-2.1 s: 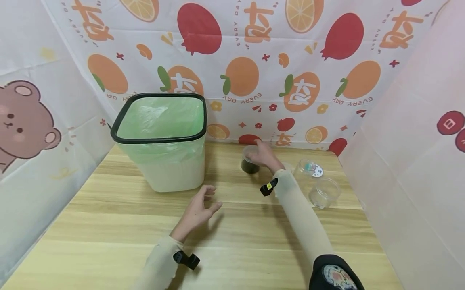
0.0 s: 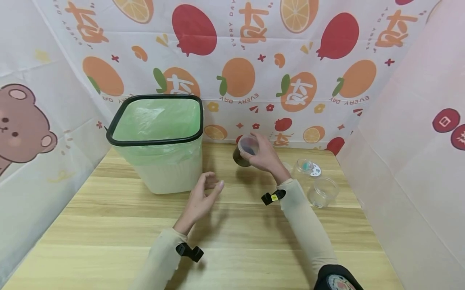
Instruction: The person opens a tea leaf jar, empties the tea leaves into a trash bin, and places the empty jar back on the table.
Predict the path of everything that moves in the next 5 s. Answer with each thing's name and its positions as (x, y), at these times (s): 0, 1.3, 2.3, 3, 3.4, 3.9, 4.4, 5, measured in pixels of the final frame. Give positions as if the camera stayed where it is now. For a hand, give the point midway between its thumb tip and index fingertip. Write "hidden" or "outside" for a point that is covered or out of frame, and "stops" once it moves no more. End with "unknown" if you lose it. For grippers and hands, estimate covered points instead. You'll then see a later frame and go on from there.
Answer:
clear plastic tea jar: (244, 154) (231, 171) (226, 174) (227, 178) (227, 180) (229, 181) stops
clear round jar lid: (248, 145) (241, 162) (242, 167) (242, 174) (242, 179) (245, 180) (245, 177) (248, 174)
left hand: (207, 179) (207, 159) (210, 174) (208, 171) (206, 170) (209, 171) (209, 175) (213, 183)
right hand: (233, 142) (223, 162) (225, 162) (221, 172) (221, 180) (224, 196) (234, 155) (225, 167)

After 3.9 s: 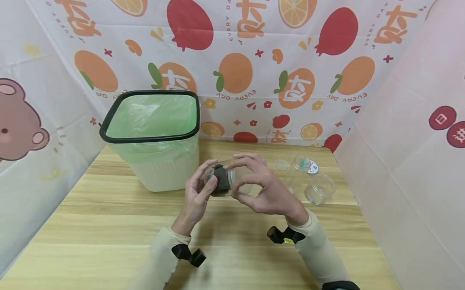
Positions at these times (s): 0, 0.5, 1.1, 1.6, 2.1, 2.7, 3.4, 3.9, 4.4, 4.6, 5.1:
clear plastic tea jar: (225, 179) (225, 178) (227, 180) (224, 179) (218, 179) (214, 180) (213, 182) (213, 182) (214, 181) (213, 181) (200, 175)
clear round jar lid: (242, 178) (243, 176) (246, 172) (242, 174) (249, 172) (251, 144) (249, 151) (247, 162) (247, 164) stops
left hand: (205, 169) (205, 173) (209, 181) (203, 175) (192, 173) (186, 177) (185, 184) (186, 184) (186, 184) (185, 183) (171, 175)
right hand: (220, 195) (231, 153) (221, 165) (217, 176) (225, 171) (231, 138) (235, 148) (233, 157) (233, 162) (234, 158) (229, 137)

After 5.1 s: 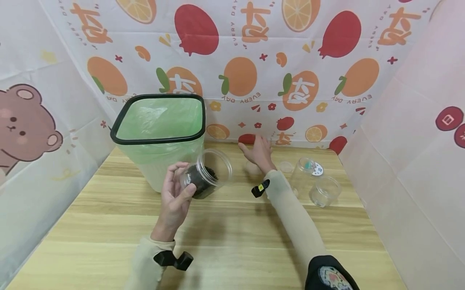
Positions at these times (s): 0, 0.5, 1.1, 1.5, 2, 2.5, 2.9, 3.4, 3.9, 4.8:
clear plastic tea jar: (206, 175) (185, 163) (156, 143) (141, 134) (124, 125) (117, 113) (124, 109) (132, 113) (144, 111) (155, 111)
left hand: (178, 174) (155, 163) (121, 145) (108, 137) (89, 126) (84, 111) (92, 105) (101, 105) (118, 102) (133, 98)
right hand: (234, 138) (218, 123) (187, 114) (176, 115) (172, 122) (176, 129) (177, 132) stops

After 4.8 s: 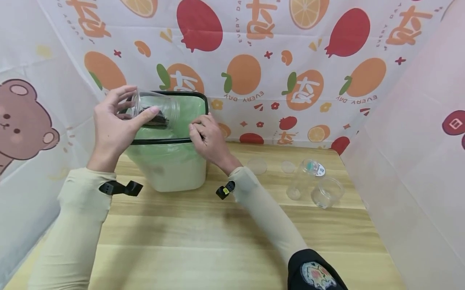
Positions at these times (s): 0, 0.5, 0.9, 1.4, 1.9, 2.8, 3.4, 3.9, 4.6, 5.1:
clear plastic tea jar: (155, 110) (156, 112) (161, 113) (161, 112) (160, 115) (152, 115) (152, 107) (144, 106) (145, 109) (158, 127)
left hand: (133, 97) (138, 98) (145, 99) (146, 99) (151, 100) (145, 105) (141, 94) (136, 100) (127, 112) (139, 133)
right hand: (179, 133) (178, 134) (178, 133) (178, 134) (177, 132) (177, 133) (177, 134) (176, 132) (187, 130) (200, 135)

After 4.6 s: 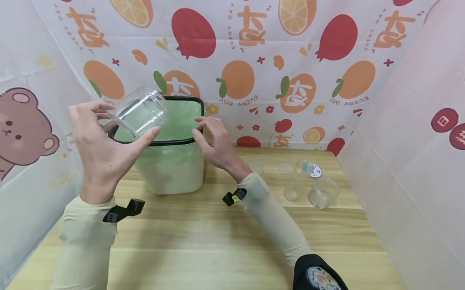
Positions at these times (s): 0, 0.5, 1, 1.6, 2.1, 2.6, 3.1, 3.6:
clear plastic tea jar: (141, 113) (154, 130) (174, 160) (208, 180) (229, 193) (238, 192) (246, 189) (252, 186)
left hand: (123, 116) (135, 135) (161, 159) (199, 180) (218, 194) (226, 193) (235, 190) (240, 189)
right hand: (182, 133) (194, 137) (210, 156) (232, 181) (248, 191) (258, 191) (261, 191) (262, 191)

